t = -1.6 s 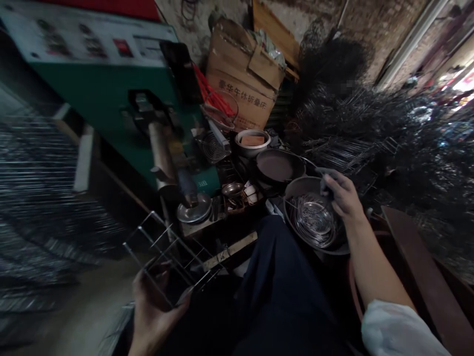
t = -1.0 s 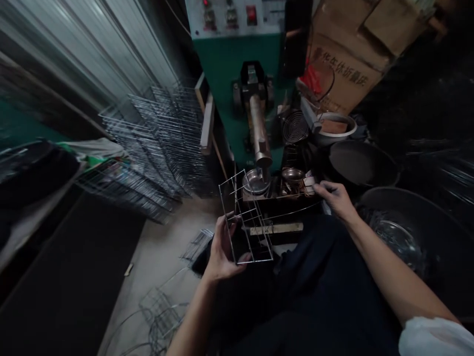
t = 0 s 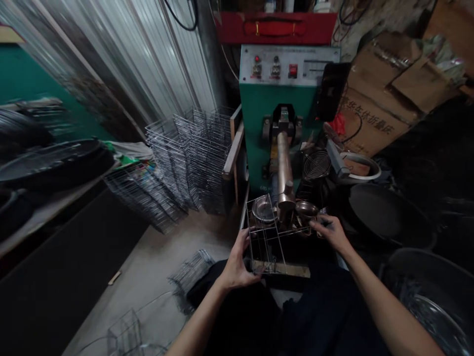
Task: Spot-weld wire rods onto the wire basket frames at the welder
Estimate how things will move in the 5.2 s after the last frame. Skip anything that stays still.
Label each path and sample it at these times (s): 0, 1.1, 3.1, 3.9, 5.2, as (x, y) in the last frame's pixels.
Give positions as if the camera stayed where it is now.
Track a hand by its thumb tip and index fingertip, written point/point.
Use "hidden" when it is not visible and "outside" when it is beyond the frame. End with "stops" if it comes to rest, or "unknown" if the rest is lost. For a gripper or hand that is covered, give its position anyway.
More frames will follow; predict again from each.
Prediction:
curved wire rod: hidden hidden outside (304, 234) (298, 230)
left hand: (262, 268)/(252, 228) (265, 254)/(256, 218) (273, 257)/(261, 222) (271, 273)/(258, 233) (271, 267)/(257, 228)
right hand: (309, 221)/(323, 231) (308, 212)/(321, 221) outside (322, 219)/(333, 232) (314, 212)/(325, 222)

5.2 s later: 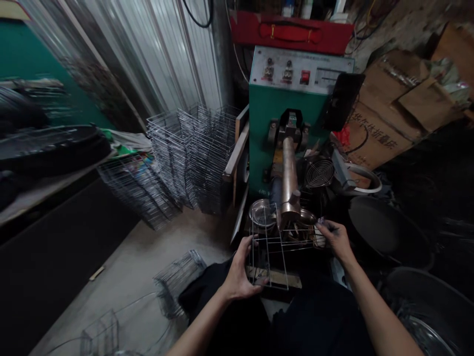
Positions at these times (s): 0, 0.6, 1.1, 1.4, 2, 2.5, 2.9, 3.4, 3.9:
wire basket frame: (270, 247) (263, 259) (267, 328) (266, 281) (269, 263) (270, 250) (269, 243) (271, 248) (268, 240)
left hand: (267, 280)/(255, 236) (262, 293)/(250, 246) outside/(232, 266) (256, 343)/(255, 266) (265, 310)/(255, 256) (268, 290)/(257, 241) (267, 285)/(258, 237) (269, 284)/(259, 238) (267, 277)/(255, 233)
right hand: (316, 224)/(326, 235) (325, 241)/(325, 248) unknown

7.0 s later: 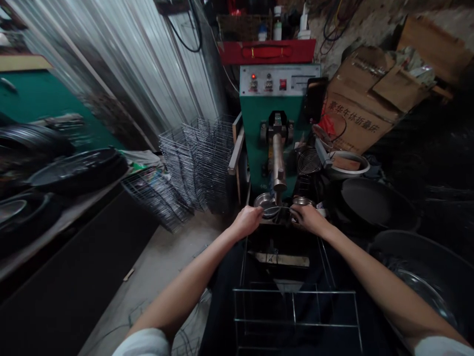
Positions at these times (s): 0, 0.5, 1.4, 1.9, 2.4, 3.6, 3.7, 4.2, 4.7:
wire basket frame: (293, 302) (295, 297) (300, 289) (287, 305) (290, 246) hidden hidden hidden hidden
left hand: (262, 213)/(264, 216) (261, 211)/(264, 214) (263, 210)/(263, 217) (242, 279)/(242, 255) (288, 282)/(278, 258) (236, 221)/(234, 220) (235, 221)/(233, 220) (226, 225)/(224, 221) (222, 226)/(219, 221)
right hand: (291, 211)/(289, 215) (289, 209)/(290, 214) (289, 208)/(290, 214) (352, 236)/(344, 241) (400, 290)/(403, 290) (343, 246)/(342, 242) (322, 252)/(320, 247) (276, 235)/(278, 232) (269, 238)/(272, 236)

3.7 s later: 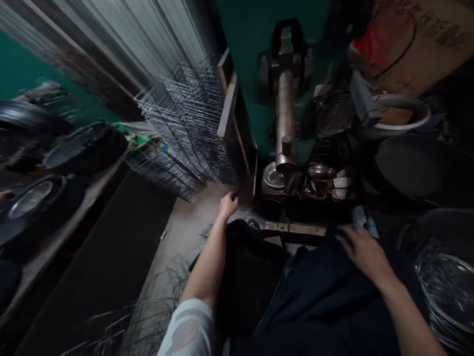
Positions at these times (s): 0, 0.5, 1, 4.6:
left hand: (240, 197)/(238, 196) (230, 201)/(229, 197) (226, 203)/(223, 198) (258, 253)/(250, 235)
right hand: (341, 238)/(339, 231) (287, 210)/(289, 207) (279, 210)/(282, 209) outside/(465, 300)

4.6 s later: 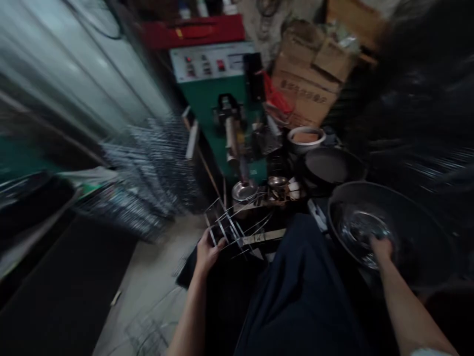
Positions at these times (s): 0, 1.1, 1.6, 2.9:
wire basket frame: (226, 225) (215, 224) (216, 217) (210, 205)
curved wire rod: hidden (232, 202) (232, 196) (232, 191)
left hand: (225, 237)/(218, 230) (216, 237)/(213, 232) (217, 230)/(212, 222) (210, 215)/(207, 211)
right hand: (366, 222)/(362, 230) (246, 200)/(239, 201) (248, 196)/(238, 195) (243, 182)/(241, 182)

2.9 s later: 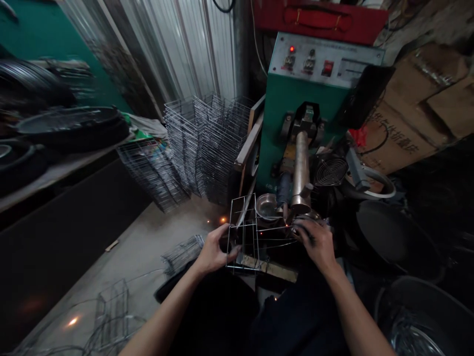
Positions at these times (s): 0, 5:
left hand: (239, 246)/(237, 236) (245, 251)/(242, 225)

